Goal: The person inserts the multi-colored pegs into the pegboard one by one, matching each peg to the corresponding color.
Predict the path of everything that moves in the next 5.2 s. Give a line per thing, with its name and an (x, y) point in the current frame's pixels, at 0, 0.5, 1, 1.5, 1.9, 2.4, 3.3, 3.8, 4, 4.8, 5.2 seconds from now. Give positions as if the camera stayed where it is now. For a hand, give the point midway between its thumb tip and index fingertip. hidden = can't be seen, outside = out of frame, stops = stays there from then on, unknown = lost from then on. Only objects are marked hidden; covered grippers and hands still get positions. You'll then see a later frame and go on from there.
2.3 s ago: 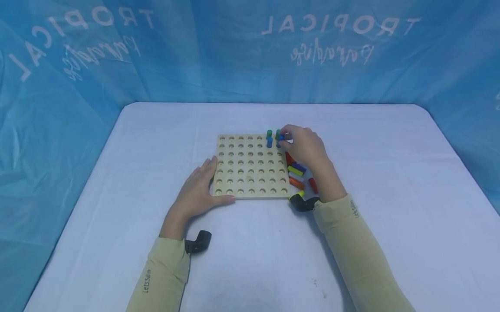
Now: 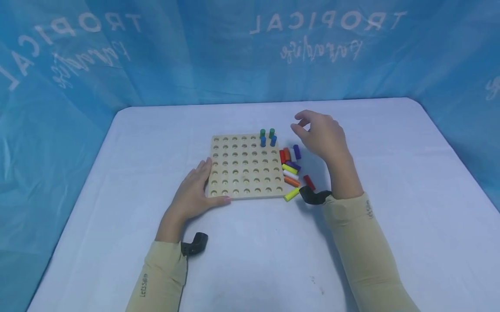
purple peg: (297, 152) (297, 152) (297, 152) (297, 152) (299, 152) (300, 148) (300, 138) (291, 131) (287, 129) (270, 134) (267, 139)
right hand: (296, 124) (305, 138) (301, 145) (299, 148) (301, 151) (301, 154) (300, 141) (293, 131) (288, 130) (270, 136) (267, 140)

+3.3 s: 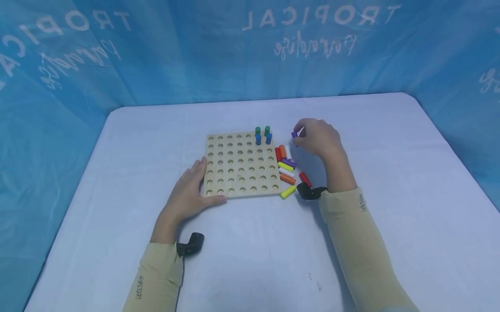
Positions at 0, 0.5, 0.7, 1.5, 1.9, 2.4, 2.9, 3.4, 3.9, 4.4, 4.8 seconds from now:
purple peg: (295, 135) (286, 128) (282, 127) (265, 132) (262, 137) (259, 143) stops
right hand: (296, 138) (288, 129) (283, 127) (265, 133) (262, 138) (260, 143) (260, 147) stops

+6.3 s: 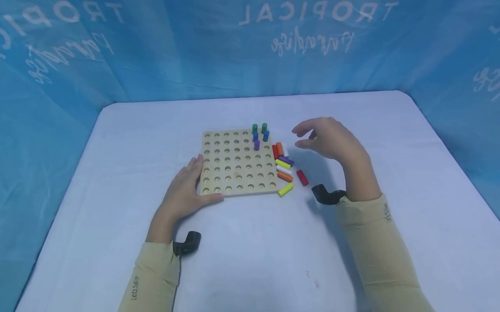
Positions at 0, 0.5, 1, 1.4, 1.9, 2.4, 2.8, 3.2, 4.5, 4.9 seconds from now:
purple peg: (287, 160) (287, 160) (285, 159) (286, 159) (285, 158) (285, 158) (285, 156) (282, 146) (267, 142) (266, 143)
right hand: (296, 143) (293, 158) (288, 164) (289, 165) (287, 164) (285, 164) (285, 162) (284, 152) (268, 146) (267, 148)

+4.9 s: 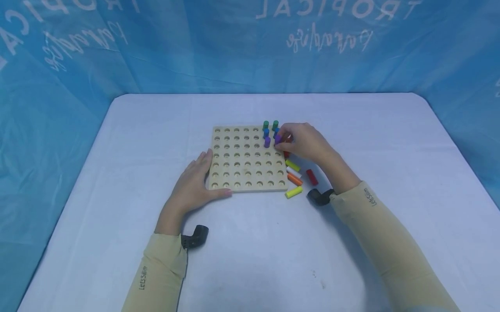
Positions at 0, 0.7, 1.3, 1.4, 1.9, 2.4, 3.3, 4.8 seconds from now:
orange peg: (291, 145) (291, 145) (291, 145) (291, 145) (291, 145) (290, 144) (290, 143) (284, 138)
right hand: (278, 146) (281, 145) (297, 134) (296, 136) (293, 141) (290, 144) (290, 145) (282, 139)

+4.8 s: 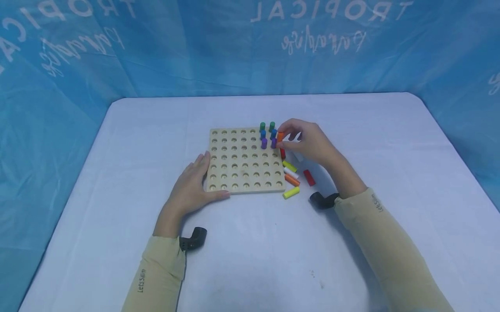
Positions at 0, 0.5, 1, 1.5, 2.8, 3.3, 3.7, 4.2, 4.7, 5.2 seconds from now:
orange peg: (280, 139) (270, 145) (266, 151) (266, 152) stops
right hand: (279, 139) (269, 146) (266, 152) (265, 154) (266, 157) (280, 153) (291, 170) (293, 182) stops

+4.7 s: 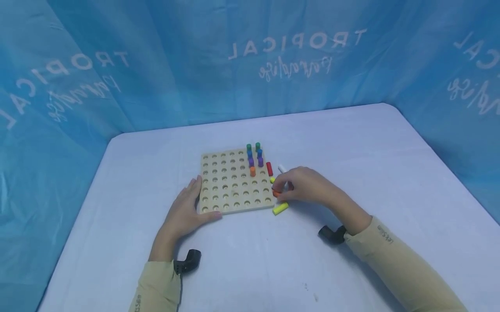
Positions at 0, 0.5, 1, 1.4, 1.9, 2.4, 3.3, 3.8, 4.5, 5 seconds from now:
orange peg: (278, 194) (280, 195) (282, 191) (279, 181) (276, 174) (268, 167) (263, 169) stops
right hand: (276, 198) (278, 198) (280, 197) (277, 186) (275, 179) (268, 171) (263, 172) (262, 173) (263, 174) (274, 156)

